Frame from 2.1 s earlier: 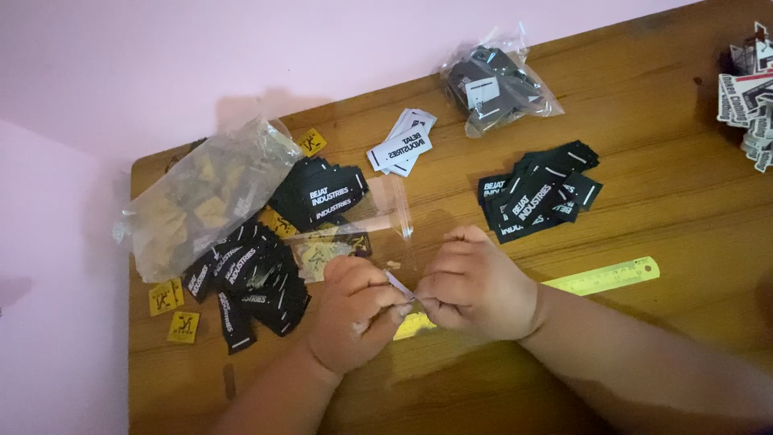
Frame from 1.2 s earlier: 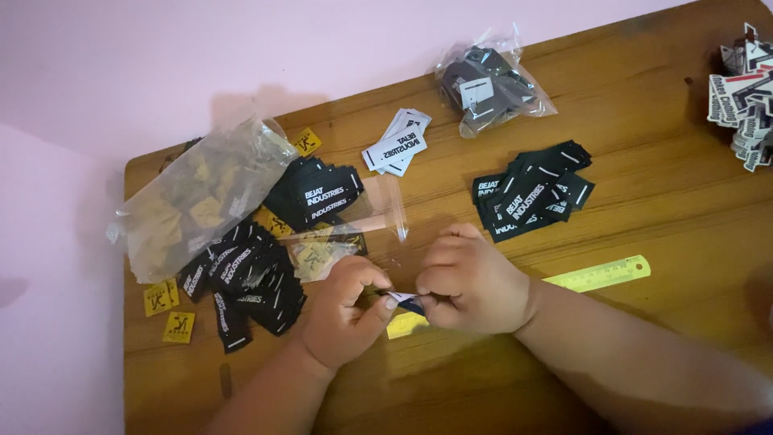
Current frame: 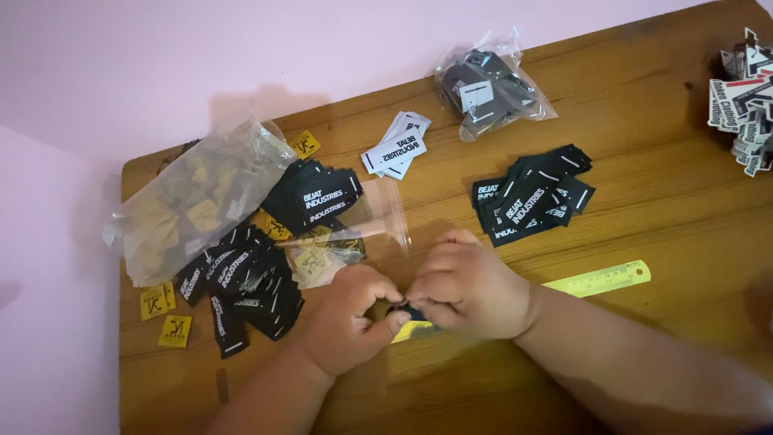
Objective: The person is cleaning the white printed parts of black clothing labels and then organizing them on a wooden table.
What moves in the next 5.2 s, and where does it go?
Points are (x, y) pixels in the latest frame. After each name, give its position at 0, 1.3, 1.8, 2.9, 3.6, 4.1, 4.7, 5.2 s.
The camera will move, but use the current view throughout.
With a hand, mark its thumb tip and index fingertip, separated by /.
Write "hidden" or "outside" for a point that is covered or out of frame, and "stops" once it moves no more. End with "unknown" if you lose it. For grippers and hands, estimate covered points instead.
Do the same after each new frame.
black BEJAT INDUSTRIES label: (408, 311) (410, 304) (400, 282) (408, 302) (388, 288) (402, 296) (396, 283) (390, 283)
left hand: (406, 313)/(398, 302) (400, 300)/(398, 306) (408, 310)/(400, 306) (412, 314)/(403, 312) (353, 283)/(355, 296) (407, 311)/(401, 291) (404, 302)/(400, 300) (393, 302)/(391, 305)
right hand: (412, 295)/(417, 306) (408, 305)/(411, 299) (411, 300)/(414, 304) (415, 296)/(412, 304) (416, 279)/(423, 284) (413, 288)/(417, 296) (409, 295)/(415, 298) (413, 288)/(420, 296)

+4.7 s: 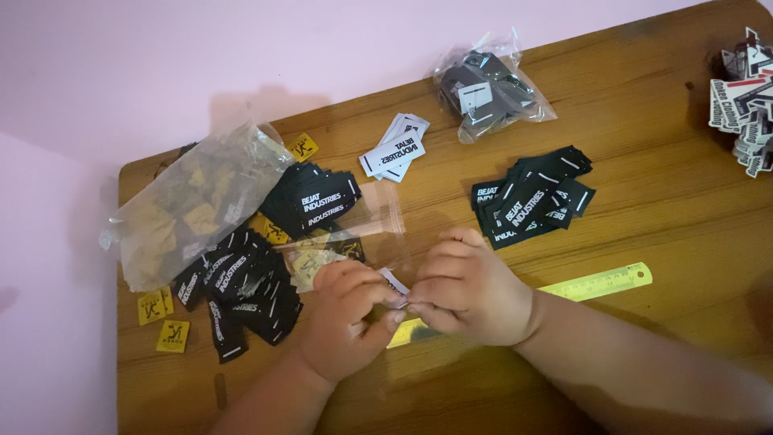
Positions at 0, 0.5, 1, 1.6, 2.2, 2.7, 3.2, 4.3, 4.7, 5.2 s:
black BEJAT INDUSTRIES label: (395, 288) (388, 287) (403, 295) (391, 293) (383, 282) (402, 303) (397, 287) (407, 298) (405, 316) (387, 286)
left hand: (403, 306)/(399, 304) (392, 307)/(390, 309) (391, 301)/(385, 298) (363, 286)/(362, 287) (370, 285)/(362, 265) (393, 302)/(390, 309) (398, 305)/(394, 309) (399, 314)/(393, 304) (404, 313)/(397, 321) (353, 279)/(350, 284)
right hand: (408, 300)/(413, 303) (412, 292)/(419, 300) (413, 295)/(413, 287) (414, 287)/(421, 295) (417, 279)/(424, 284) (410, 297)/(416, 302) (409, 302)/(414, 304) (418, 289)/(420, 296) (416, 300)/(411, 313) (426, 274)/(426, 285)

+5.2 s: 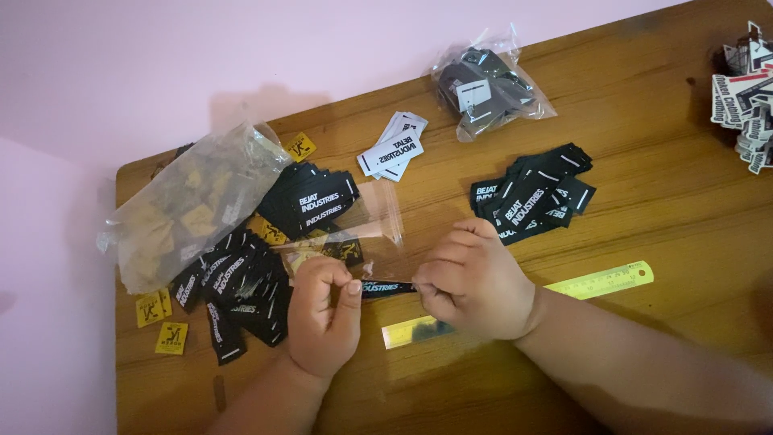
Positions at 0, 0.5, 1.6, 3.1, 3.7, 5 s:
black BEJAT INDUSTRIES label: (385, 288) (404, 301) (398, 301) (389, 291) (399, 300) (401, 309)
left hand: (351, 280)/(348, 285) (392, 303)/(391, 308) (388, 311)/(387, 310) (353, 281)/(353, 285) (388, 294)/(386, 304) (390, 311)/(388, 315)
right hand: (425, 275)/(425, 286) (408, 297)/(415, 297) (405, 304)/(411, 303) (416, 278)/(421, 285) (415, 287)/(421, 298) (410, 305)/(414, 307)

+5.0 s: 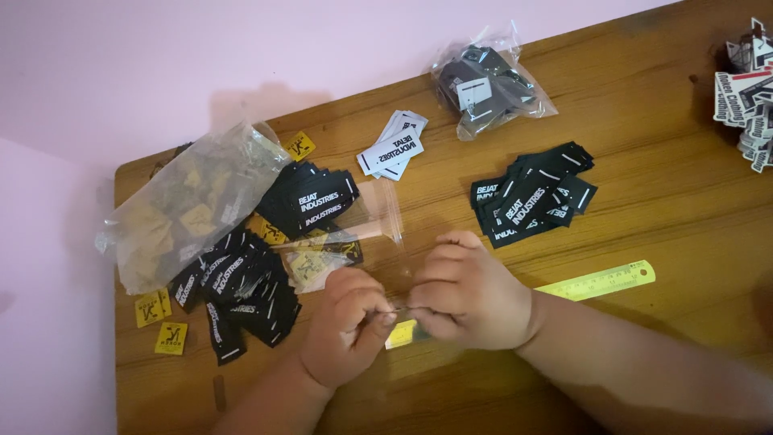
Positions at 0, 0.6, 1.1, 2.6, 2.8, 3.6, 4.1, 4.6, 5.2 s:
black BEJAT INDUSTRIES label: (401, 309) (400, 287) (406, 290) (402, 301) (404, 304) (403, 315) (401, 312) (410, 284) (392, 304)
left hand: (390, 311)/(388, 315) (391, 309)/(388, 313) (391, 306)/(388, 314) (395, 302)/(395, 301) (391, 298)/(388, 300) (405, 310)/(402, 313) (395, 316)/(396, 312) (407, 316)/(402, 318) (391, 314)/(385, 298)
right hand: (410, 306)/(414, 307) (412, 298)/(416, 302) (411, 294)/(411, 296) (407, 301)/(414, 306) (415, 290)/(420, 298) (411, 303)/(414, 309) (400, 314)/(415, 307) (410, 309)/(414, 312) (409, 297)/(414, 304)

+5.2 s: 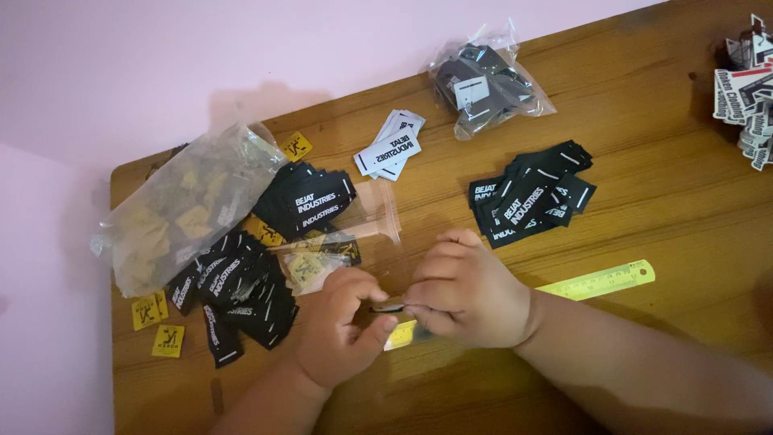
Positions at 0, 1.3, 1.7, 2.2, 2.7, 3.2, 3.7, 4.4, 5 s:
black BEJAT INDUSTRIES label: (389, 306) (400, 309) (403, 304) (394, 302) (398, 315) (389, 321) (400, 296) (363, 255) (591, 220)
left hand: (388, 316)/(382, 300) (395, 311)/(386, 319) (388, 306)/(386, 311) (392, 317)/(389, 323) (377, 313)/(381, 315) (395, 314)/(391, 322) (373, 297)/(371, 302) (343, 277)/(339, 275) (376, 297)/(376, 290)
right hand: (406, 299)/(412, 305) (407, 301)/(415, 307) (413, 296)/(409, 299) (407, 311)/(411, 313) (412, 305)/(412, 305) (401, 312)/(409, 312) (419, 281)/(422, 274) (409, 369)/(375, 311) (418, 277)/(431, 215)

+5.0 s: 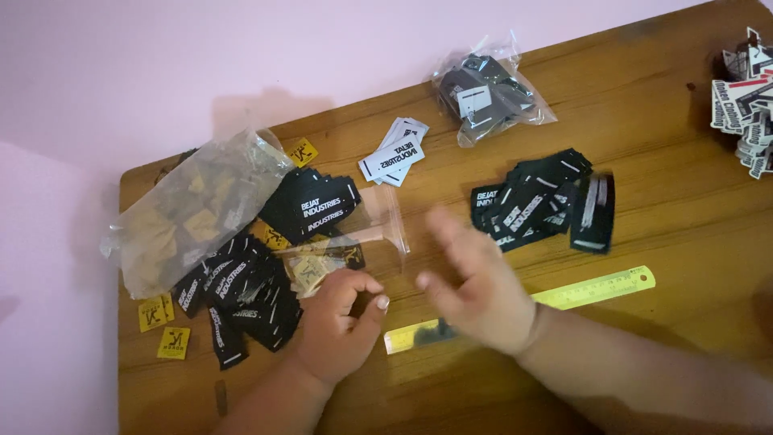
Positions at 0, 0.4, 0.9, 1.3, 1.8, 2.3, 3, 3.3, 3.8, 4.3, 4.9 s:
black BEJAT INDUSTRIES label: (324, 203) (324, 203) (341, 211) (338, 209) (334, 206) (322, 210) (326, 216) (318, 213) (284, 220) (368, 251) (376, 254)
black BEJAT INDUSTRIES label: hidden hidden hidden hidden hidden hidden hidden (332, 206) (312, 206) stops
small clear zip bag: (348, 239) (353, 239) (364, 246) (363, 242) (363, 244) (362, 240) (361, 242) (361, 242) (361, 242) (372, 234) (376, 229)
left hand: (380, 299)/(380, 292) (343, 266)/(326, 241) (345, 263)/(328, 237) (344, 264)/(311, 227) (356, 271)/(331, 228) (328, 246)/(330, 234) (325, 241)/(323, 236) (298, 238)/(303, 235) (268, 240)/(273, 242) (348, 267)/(344, 268) (353, 267)/(350, 272)
right hand: (421, 280)/(435, 219) (408, 319)/(399, 293) (408, 326)/(402, 300) (416, 318)/(403, 280) (416, 336)/(401, 303) (414, 332)/(399, 302) (416, 334)/(402, 303) (416, 334)/(403, 301) (414, 332)/(405, 302) (411, 290)/(410, 261) (425, 271)/(419, 273)

